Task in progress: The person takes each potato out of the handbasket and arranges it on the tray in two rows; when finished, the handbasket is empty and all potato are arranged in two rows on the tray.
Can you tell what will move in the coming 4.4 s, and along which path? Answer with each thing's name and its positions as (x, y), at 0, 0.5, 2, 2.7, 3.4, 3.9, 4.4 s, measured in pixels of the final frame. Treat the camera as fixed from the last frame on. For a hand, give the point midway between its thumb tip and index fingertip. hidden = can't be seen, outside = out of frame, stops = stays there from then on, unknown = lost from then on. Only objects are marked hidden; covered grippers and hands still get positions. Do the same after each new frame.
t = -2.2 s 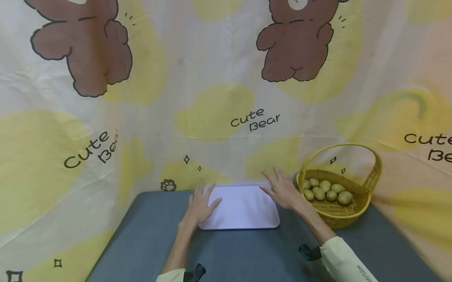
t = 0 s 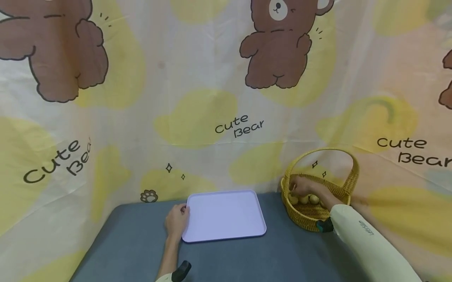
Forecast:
small yellow potato: (293, 200) (293, 199) (278, 193) (224, 197) (199, 201) (192, 198) (193, 197)
right hand: (288, 192) (291, 199) (274, 195) (218, 199) (195, 199) stops

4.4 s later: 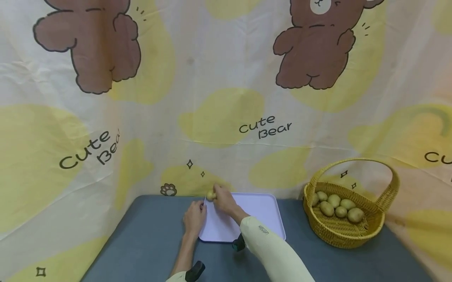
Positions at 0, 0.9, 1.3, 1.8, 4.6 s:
right hand: (211, 197) (214, 192) (227, 190) (269, 198) unknown

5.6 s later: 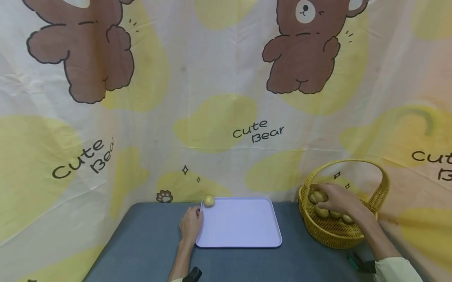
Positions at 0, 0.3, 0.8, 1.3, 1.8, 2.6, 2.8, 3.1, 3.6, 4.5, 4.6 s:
oval brownish potato: (320, 196) (315, 198) (281, 196) (244, 196) (231, 197) stops
right hand: (312, 197) (308, 199) (274, 197) (240, 197) (230, 200) (229, 198) (232, 192) (252, 174) unknown

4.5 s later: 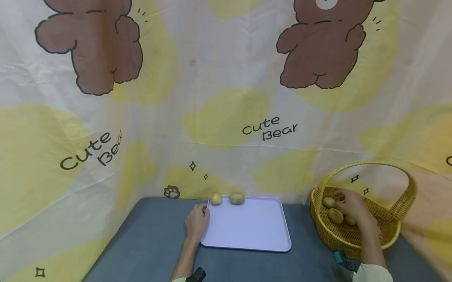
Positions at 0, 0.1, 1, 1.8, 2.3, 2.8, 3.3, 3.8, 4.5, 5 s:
oval yellow potato: (335, 215) (335, 215) (336, 202) (333, 187) (285, 178) (265, 191) (256, 201) stops
right hand: (333, 199) (331, 203) (332, 200) (326, 185) (282, 179) (260, 192) (258, 202) stops

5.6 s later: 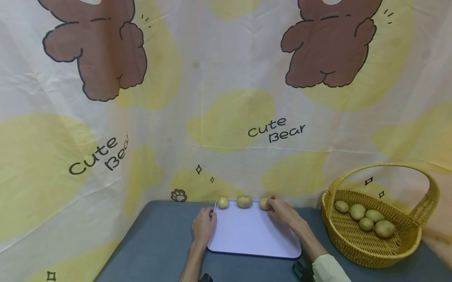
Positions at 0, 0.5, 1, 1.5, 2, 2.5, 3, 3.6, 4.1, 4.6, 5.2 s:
small round potato: (367, 224) (367, 224) (367, 224) (367, 224) (367, 224) (367, 224) (365, 231) (366, 222) (356, 218) (323, 209) (292, 190)
right hand: (266, 212) (271, 203) (291, 191) (341, 186) (370, 201) (359, 221) (363, 235) (360, 220) (350, 217) (318, 209) (286, 191)

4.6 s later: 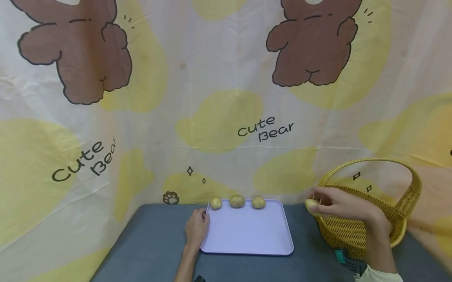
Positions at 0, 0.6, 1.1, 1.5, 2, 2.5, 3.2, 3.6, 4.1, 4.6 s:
small round potato: (312, 205) (282, 188) (277, 194) (275, 203) stops
right hand: (308, 206) (277, 189) (272, 196) (273, 203) (274, 204) (275, 200) (277, 194) (293, 188) (339, 189) (381, 211)

